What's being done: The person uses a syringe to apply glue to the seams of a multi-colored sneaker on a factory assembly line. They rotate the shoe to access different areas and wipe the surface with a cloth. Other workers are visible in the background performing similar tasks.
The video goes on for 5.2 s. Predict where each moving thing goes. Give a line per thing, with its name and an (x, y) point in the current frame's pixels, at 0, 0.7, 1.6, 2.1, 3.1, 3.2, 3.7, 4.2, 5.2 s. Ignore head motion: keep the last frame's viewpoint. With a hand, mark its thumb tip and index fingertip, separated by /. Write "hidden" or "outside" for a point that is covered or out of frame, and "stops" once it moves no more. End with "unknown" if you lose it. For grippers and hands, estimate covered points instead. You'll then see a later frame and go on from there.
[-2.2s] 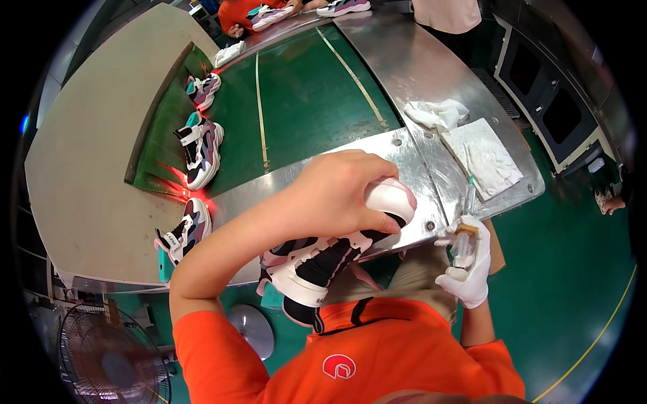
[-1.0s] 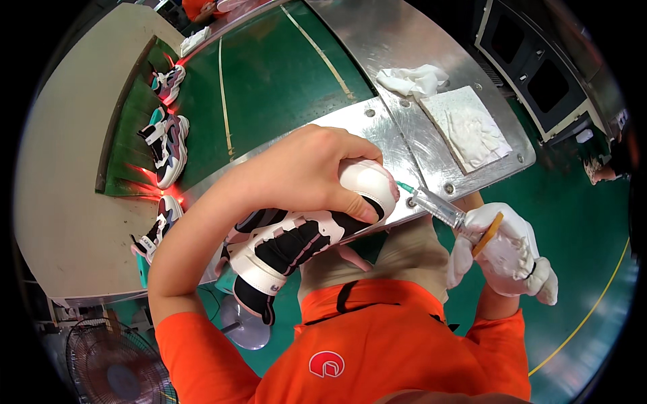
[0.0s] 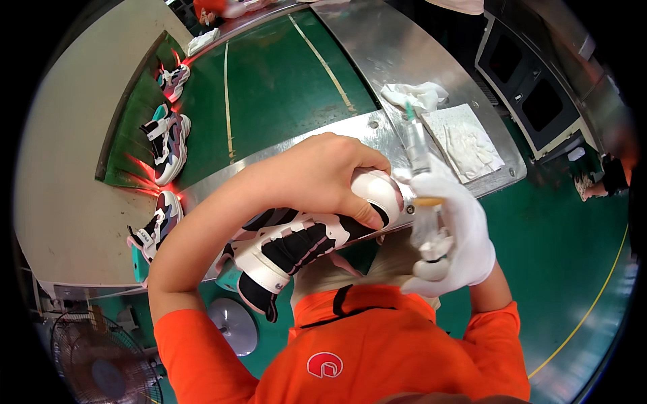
multi-colored sneaker on a teal last: (311, 238) (305, 230) (283, 214) (288, 192) (355, 205) (363, 200) (334, 199) (330, 165) (324, 149)
glue syringe with green tip: (423, 177) (454, 128) (476, 155) (490, 162) outside outside (500, 124) (479, 141) (403, 61)
left hand: (375, 222)/(381, 183) (357, 214)/(363, 185) (316, 182)/(309, 126) (254, 155)/(234, 93) (359, 135)/(338, 81) (366, 134)/(343, 75) (308, 140)/(293, 82) (307, 99)/(304, 60) (304, 87)/(304, 54)
right hand: (408, 277)/(419, 184) (409, 170)/(451, 111) (443, 179)/(470, 142) (478, 188)/(486, 149) (274, 58)/outside (284, 44)/outside (468, 154)/(490, 107) (515, 173)/(477, 140) (525, 72)/(412, 64)

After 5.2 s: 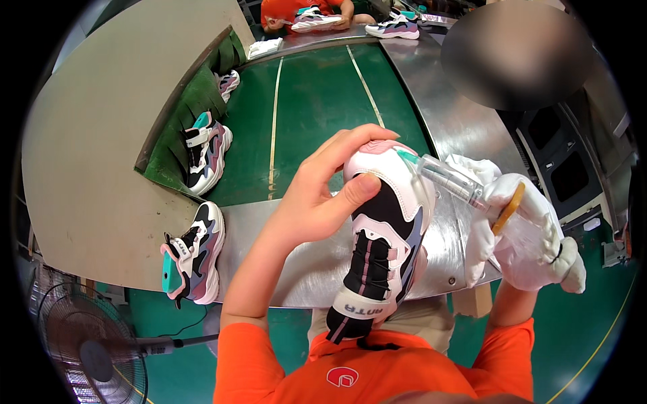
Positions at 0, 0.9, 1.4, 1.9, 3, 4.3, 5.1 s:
multi-colored sneaker on a teal last: (384, 237) (367, 235) (366, 245) (364, 250) (365, 255) (329, 251) (340, 237)
glue syringe with green tip: (473, 193) (425, 190) (429, 220) (439, 237) (463, 274) (475, 267) (471, 258)
left hand: (383, 182)/(381, 133) (308, 162)/(311, 136) (305, 176)/(311, 151) (305, 175)/(313, 153) (302, 174)/(311, 156) (268, 208)/(275, 204) (302, 194)/(289, 182)
right hand: (557, 240)/(477, 188) (494, 217)/(439, 190) (497, 250)/(438, 219) (507, 283)/(443, 233) (540, 319)/(480, 267) (514, 287)/(472, 269) (498, 274)/(463, 263)

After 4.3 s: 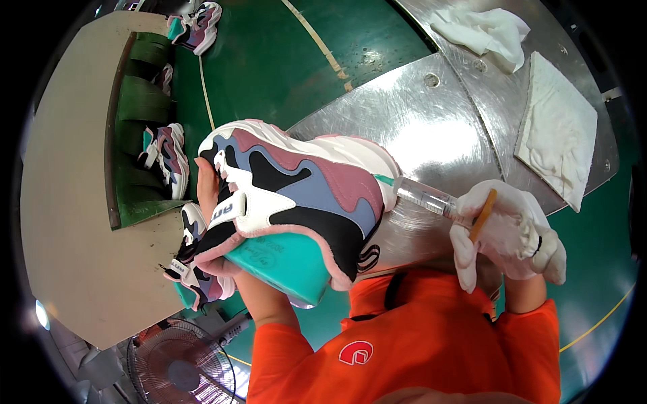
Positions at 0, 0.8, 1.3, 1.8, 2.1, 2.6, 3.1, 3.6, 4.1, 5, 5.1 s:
multi-colored sneaker on a teal last: (298, 197) (288, 186) (289, 207) (298, 215) (303, 213) (311, 217) (326, 224) (347, 228) (354, 225) (316, 230) (314, 226)
glue syringe with green tip: (450, 207) (448, 184) (451, 192) (445, 207) (446, 211) (445, 213) (446, 227) (441, 250) (435, 267) (376, 204) (367, 195)
left hand: (210, 195)/(221, 182) (207, 179)/(202, 168) (232, 246)/(237, 231) (255, 278)/(272, 264) (259, 281)/(281, 269) (278, 296)/(298, 280) (315, 314)/(328, 293) (361, 325)/(368, 303) (368, 324)/(381, 300) (312, 311)/(346, 301) (304, 307)/(335, 299)
right hand: (529, 255)/(453, 204) (500, 219)/(442, 189) (488, 217)/(441, 194) (501, 265)/(441, 212) (511, 285)/(447, 221) (482, 285)/(440, 214) (473, 253)/(438, 222) (486, 342)/(440, 222) (480, 367)/(437, 236) (373, 288)/(376, 207) (365, 283)/(366, 200)

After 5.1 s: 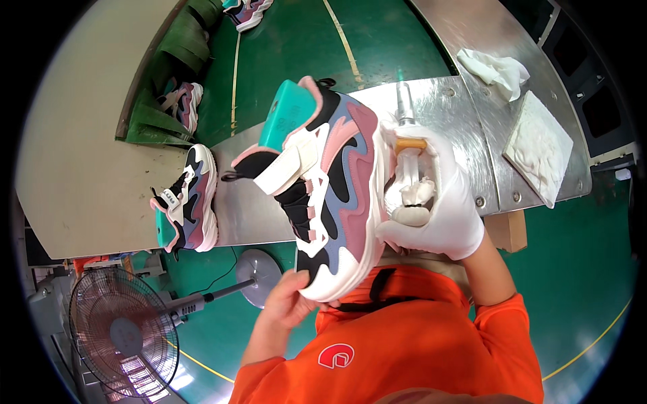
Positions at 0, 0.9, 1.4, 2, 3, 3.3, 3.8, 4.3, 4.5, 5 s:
multi-colored sneaker on a teal last: (323, 190) (328, 166) (334, 185) (359, 239) (312, 214) (291, 193) (283, 180) (319, 178) (310, 180) (316, 174)
glue syringe with green tip: (407, 131) (471, 144) (433, 115) (470, 168) (488, 159) (529, 148) (534, 176) (459, 210) (442, 204) (425, 205)
left hand: (293, 269)/(324, 270) (307, 170)/(292, 129) (303, 218)/(265, 139) (313, 269)/(287, 251) (297, 242)/(245, 214) (267, 227)/(231, 199) (245, 210)/(235, 195) (307, 189)/(265, 143) (302, 194)/(260, 154) (314, 194)/(253, 144)
right hand: (383, 220)/(407, 133) (435, 214)/(464, 136) (414, 189)/(424, 121) (471, 273)/(454, 151) (447, 228)/(483, 149) (496, 185)/(524, 132) (508, 205)/(535, 156) (484, 312)/(451, 205) (465, 315)/(450, 211) (443, 309)/(464, 277)

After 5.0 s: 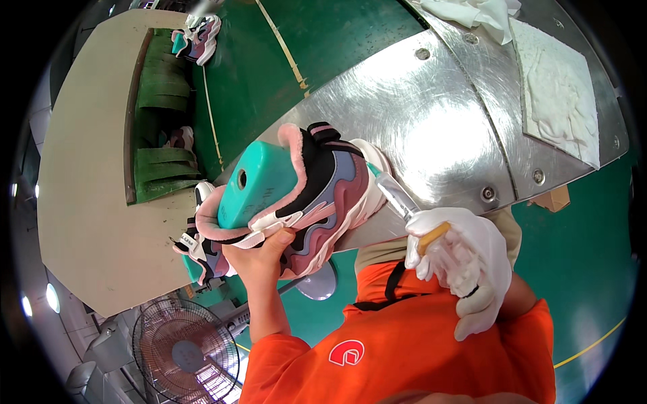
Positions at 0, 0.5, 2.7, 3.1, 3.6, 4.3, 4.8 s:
multi-colored sneaker on a teal last: (293, 202) (295, 201) (336, 244) (336, 248) (337, 238) (247, 112) (260, 41)
glue syringe with green tip: (414, 216) (413, 220) (489, 262) (493, 201) (491, 222) (554, 121) (515, 15)
left hand: (289, 229)/(229, 188) (290, 226)/(239, 192) (279, 321)/(274, 266) (293, 325)/(277, 275) (316, 287)/(283, 265) (205, 132)/(197, 121) (251, 29)/(215, 38)
right hand: (439, 335)/(459, 306) (432, 336)/(447, 293) (509, 347)/(522, 292) (491, 350)/(511, 302) (466, 341)/(493, 236) (522, 199)/(548, 99) (560, 13)/(504, 8)

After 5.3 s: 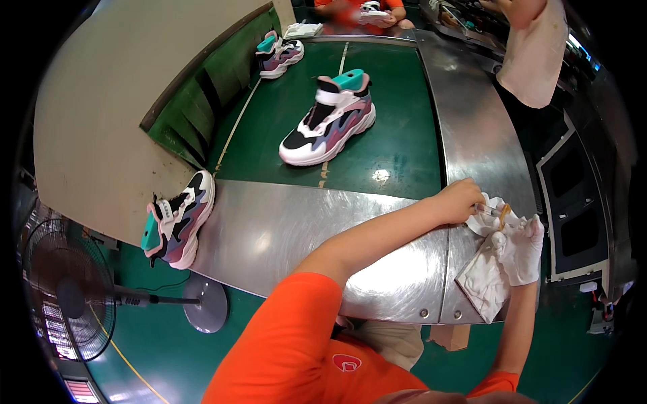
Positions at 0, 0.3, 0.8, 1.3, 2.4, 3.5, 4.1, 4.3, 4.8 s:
glue syringe with green tip: (497, 213) (512, 226) (467, 272) (478, 266) (471, 280) (475, 269) (481, 262) (489, 281) (444, 282)
multi-colored sneaker on a teal last: hidden hidden hidden (416, 27) (465, 109) (347, 252) (346, 264) (342, 282) (317, 282)
crumpled white cloth: (486, 215) (487, 211) (477, 203) stops
left hand: (476, 213)/(481, 207) (472, 211)/(480, 199) (375, 234)/(380, 202) (367, 229)/(370, 209) (416, 95)/(428, 115) (386, 348)/(406, 341) (305, 259)/(323, 215) (305, 294)/(297, 264) (287, 310)/(301, 298)
right hand: (537, 212)/(506, 203) (531, 238)/(515, 218) (439, 285)/(475, 261) (455, 269)/(487, 249) (422, 296)/(467, 273) (448, 274)/(478, 256) (454, 287)/(479, 253) (461, 304)/(486, 274) (452, 308)/(449, 280)

